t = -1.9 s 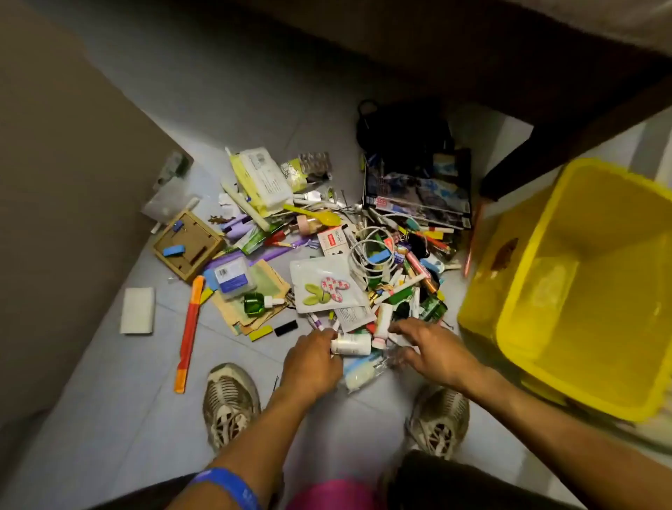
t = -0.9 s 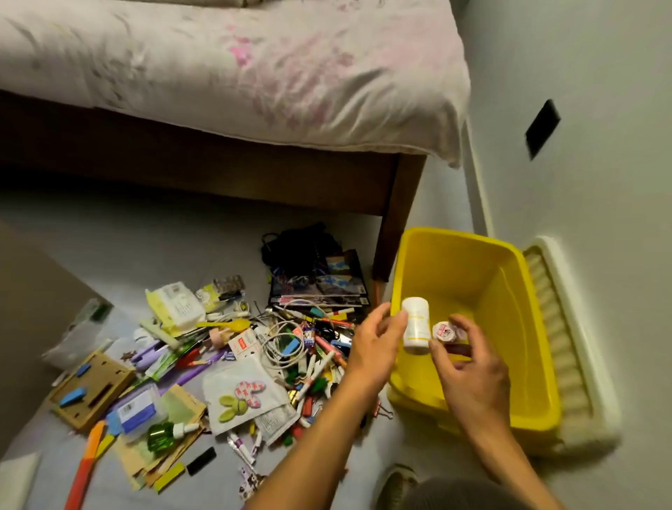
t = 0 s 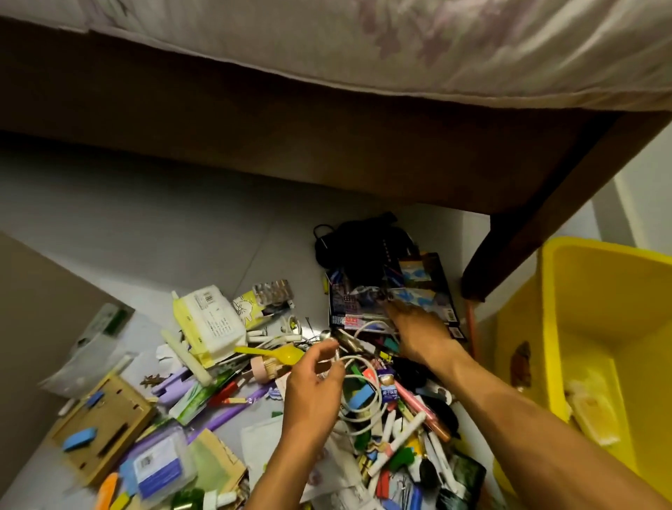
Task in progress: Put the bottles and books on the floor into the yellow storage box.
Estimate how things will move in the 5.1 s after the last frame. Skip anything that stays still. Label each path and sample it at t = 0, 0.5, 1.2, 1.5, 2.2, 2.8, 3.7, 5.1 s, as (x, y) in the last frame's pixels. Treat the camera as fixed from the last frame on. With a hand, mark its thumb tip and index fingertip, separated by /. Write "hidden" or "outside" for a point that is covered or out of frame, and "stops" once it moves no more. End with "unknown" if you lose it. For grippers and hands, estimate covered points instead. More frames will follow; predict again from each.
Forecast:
illustrated magazines: (391, 301) (376, 298) outside (646, 476) stops
bunch of packaged black insoles: (364, 247) (364, 247) (364, 247) (364, 247) (358, 248) (345, 268) (325, 274) (651, 349)
left hand: (340, 360)/(343, 341) (339, 382)/(338, 362) (633, 493)/(596, 437) (432, 433)/(428, 396) (327, 286)/(325, 268) (336, 303)/(331, 276) (297, 263)/(287, 260) (571, 395)/(503, 361)
right hand: (397, 336)/(382, 305) (431, 306)/(420, 298) outside outside (362, 278)/(371, 239) (350, 272)/(356, 244) (364, 271)/(352, 255) outside

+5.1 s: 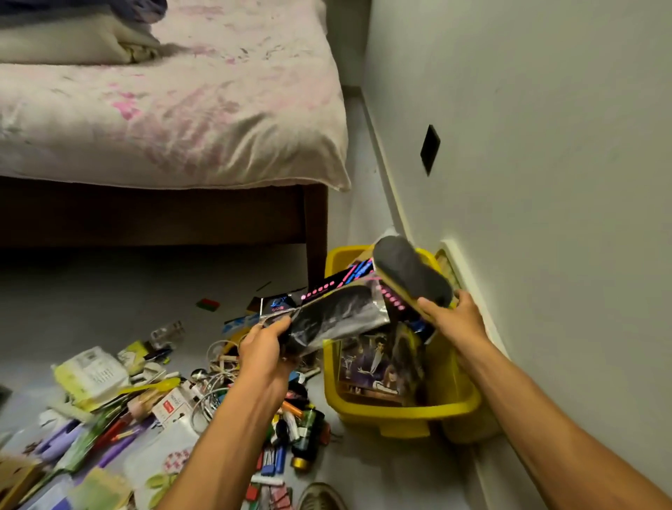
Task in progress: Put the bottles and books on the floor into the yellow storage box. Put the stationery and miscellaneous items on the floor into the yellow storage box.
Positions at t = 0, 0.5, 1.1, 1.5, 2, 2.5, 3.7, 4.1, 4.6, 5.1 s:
bunch of packaged black insoles: (362, 297) (364, 357) stops
green bottle with gold cap: (307, 436) (307, 436) (307, 436) (315, 432) (323, 408) (408, 341) stops
white marker with pink band: hidden hidden (256, 430) (256, 430) (210, 440) (350, 342) stops
plastic-wrapped white brush: hidden hidden outside outside outside outside (258, 427) (258, 433) (321, 340) (370, 351)
pink binder clips: hidden hidden (282, 502) (282, 502) (282, 502) (282, 502) (310, 474) (306, 481) (394, 352) (412, 360)
left hand: (291, 322)/(277, 322) (329, 292)/(330, 305) (243, 425)/(243, 415) (254, 443)/(253, 430) (222, 449)/(220, 442) (260, 368)/(269, 366) (264, 451)/(255, 432) (260, 441)/(247, 432) (307, 333)/(307, 335) (264, 430)/(261, 420)
right hand: (423, 297)/(447, 288) (452, 322)/(458, 306) (295, 421)/(288, 409) (289, 456)/(309, 413) (313, 433)/(310, 419) (320, 471)/(313, 465) (293, 466)/(301, 447) (286, 475)/(294, 458) (363, 348)/(375, 333) (286, 403)/(278, 399)

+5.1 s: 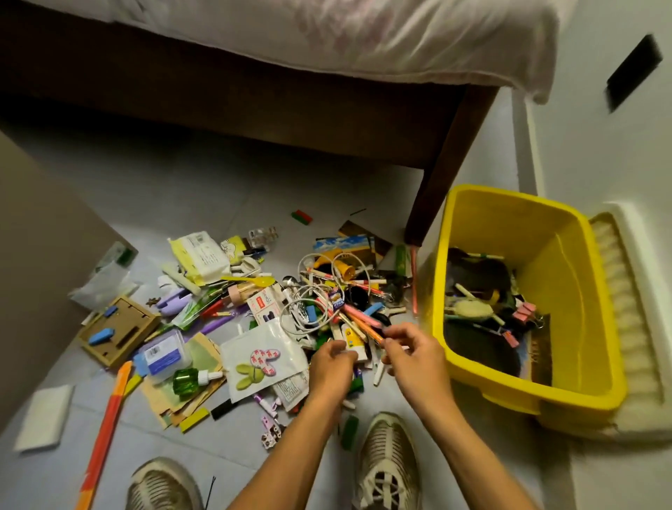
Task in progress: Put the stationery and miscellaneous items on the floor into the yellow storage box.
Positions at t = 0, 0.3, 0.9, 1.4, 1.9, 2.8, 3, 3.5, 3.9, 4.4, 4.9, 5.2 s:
long pink pen: (362, 317) (358, 313) (419, 284) (465, 308) stops
yellow-green wrapped pencil: hidden (351, 326) (322, 339) (371, 297) (350, 389) (490, 320) stops
coiled white cable: (308, 308) (308, 308) (308, 308) (308, 308) (308, 308) (312, 302) (311, 307) (337, 218) (261, 157) (221, 239) (300, 244) (329, 249)
left hand: (354, 350)/(350, 341) (347, 325)/(345, 324) (329, 374)/(340, 383) (400, 339)/(401, 363) (317, 418)/(317, 422) (317, 336)/(318, 314) (322, 328)/(327, 330) (308, 241)/(329, 242) (170, 145)/(198, 119) (167, 260)/(186, 265) (217, 233)/(244, 228) (323, 251)/(324, 238)
right hand: (386, 334)/(379, 327) (367, 318)/(368, 316) (433, 348)/(409, 346) (420, 391)/(401, 392) (372, 406)/(377, 354) (410, 350)/(415, 329) (370, 352)/(372, 324) (294, 302)/(302, 257) (298, 297)/(309, 242) (310, 235)/(297, 269) (384, 237)/(376, 287) (347, 306)/(343, 314)

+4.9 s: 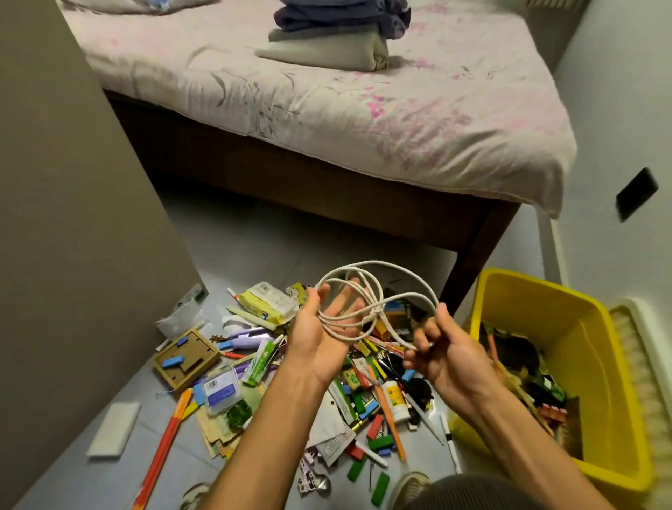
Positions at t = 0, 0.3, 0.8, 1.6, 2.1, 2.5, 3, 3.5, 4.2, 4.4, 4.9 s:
coiled white cable: (357, 302) (380, 309) (473, 298) (537, 349) stops
white packet of bunny hair clips: (326, 426) (326, 426) (326, 426) (326, 426) (326, 426) (321, 417) (335, 378) (510, 340) (494, 381) stops
yellow plastic spoon: (309, 329) (309, 329) (309, 329) (309, 329) (309, 329) (318, 388) (294, 342) (452, 294) (515, 404) (533, 435) (533, 435)
long orange pen: (388, 419) (388, 419) (388, 419) (388, 419) (388, 419) (373, 385) (423, 355) (599, 333) (508, 388) stops
white bottle with yellow label: (395, 400) (395, 400) (395, 400) (395, 400) (395, 400) (387, 390) (423, 356) (623, 346) hidden hidden hidden
red and white stapler box: (306, 361) (306, 361) (306, 361) (306, 361) (306, 361) (306, 361) (306, 361) (306, 361) (306, 361) (309, 377) (316, 384)
small green and red box: (363, 371) (363, 371) (363, 371) (363, 371) (363, 371) (363, 371) (363, 371) (363, 371) (363, 371) (363, 371) (342, 374)
left hand: (316, 286)/(336, 285) (399, 307)/(398, 298) (509, 271)/(509, 250) (370, 364)/(368, 357) (316, 426)/(288, 370) (335, 413)/(322, 396) (337, 363)/(329, 353) (524, 318)/(505, 312) (363, 374)/(358, 364) (311, 376)/(299, 366) (328, 370)/(308, 360)
right hand: (438, 303)/(432, 339) (404, 353)/(401, 360) (513, 275)/(500, 297) (455, 368)/(464, 350) (372, 417)/(397, 375) (365, 400)/(380, 374) (402, 369)/(410, 347) (595, 335)/(611, 329) (408, 383)/(406, 375) (363, 383)/(370, 362) (328, 381)/(338, 359)

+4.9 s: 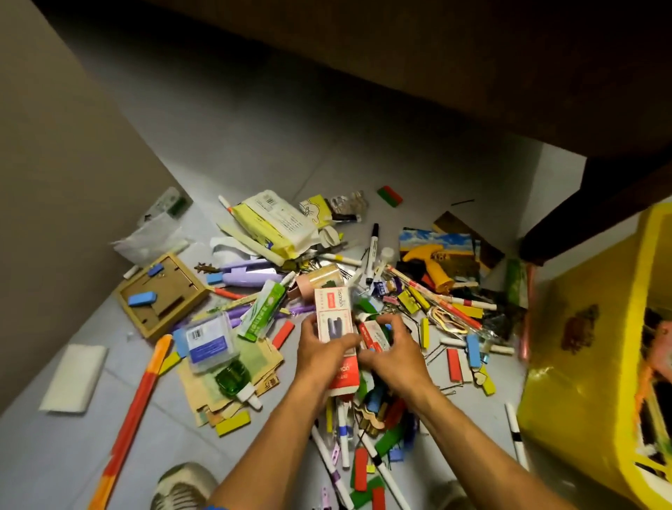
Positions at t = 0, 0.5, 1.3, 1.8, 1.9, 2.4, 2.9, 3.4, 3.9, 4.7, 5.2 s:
red and white stapler box: (336, 336) (336, 327) (637, 322) (648, 407) stops
small green and red box: (374, 335) (386, 356) outside hidden hidden hidden hidden hidden hidden hidden hidden
metal spoon bunched with clips and blocks: hidden hidden hidden hidden hidden outside outside outside (354, 469) (340, 487) (345, 462)
handful of colored blocks: hidden hidden hidden hidden hidden outside (387, 490) (405, 464) (379, 485) (419, 423) (425, 439)
left hand: (356, 335)/(328, 315) (359, 343)/(360, 324) outside (577, 379)/(563, 375) (477, 371)/(482, 380) outside outside (316, 499)/outside (367, 463)/(348, 446) (343, 470)/(357, 465) (352, 427)/(361, 441)
right hand: (355, 352)/(372, 320) (361, 346)/(360, 321) outside outside (653, 457)/(608, 420) outside outside/(386, 498) (391, 488)/(383, 487) (373, 507)/(376, 484) (407, 435)/(412, 427) (404, 423)/(409, 423)

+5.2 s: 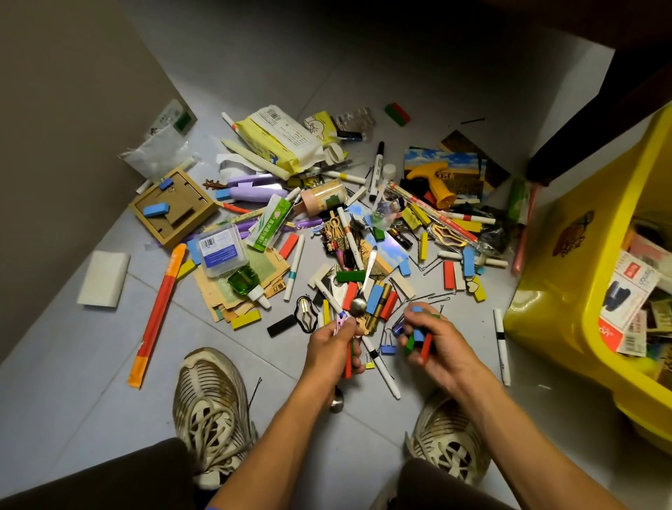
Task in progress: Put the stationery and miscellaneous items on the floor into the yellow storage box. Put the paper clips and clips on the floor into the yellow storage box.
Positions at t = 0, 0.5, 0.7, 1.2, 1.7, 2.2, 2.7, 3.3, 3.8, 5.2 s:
metal spoon bunched with clips and blocks: (345, 352) (361, 295) (363, 297) (364, 289) (584, 256) (645, 332) stops
handful of colored blocks: (418, 339) (388, 307) (388, 321) (414, 314) (637, 323) outside stops
brass lock cylinder: (378, 306) (376, 306) (376, 306) (396, 302) (666, 313) hidden hidden hidden hidden hidden
white marker with black band: (501, 346) (501, 346) (501, 346) (501, 346) (501, 346) (501, 346) (486, 325) (470, 301) (467, 294) (553, 284)
handful of white and red blocks: hidden hidden hidden hidden hidden hidden hidden (428, 314) (415, 293) (568, 255)
left hand: (352, 319)/(359, 331) (361, 285)/(366, 293) (368, 291)/(377, 300) (382, 288)/(394, 296) (664, 299)/outside outside (460, 262)/(477, 275) (410, 309)/(406, 303) (418, 297)/(413, 288) (516, 212)/(564, 222)
right hand: (398, 314)/(403, 315) (367, 300)/(374, 300) (371, 307)/(374, 310) (394, 299)/(393, 300) outside/(660, 299) outside (532, 334)/(513, 322) (468, 309)/(469, 297) (459, 288)/(469, 289) outside/(629, 228)

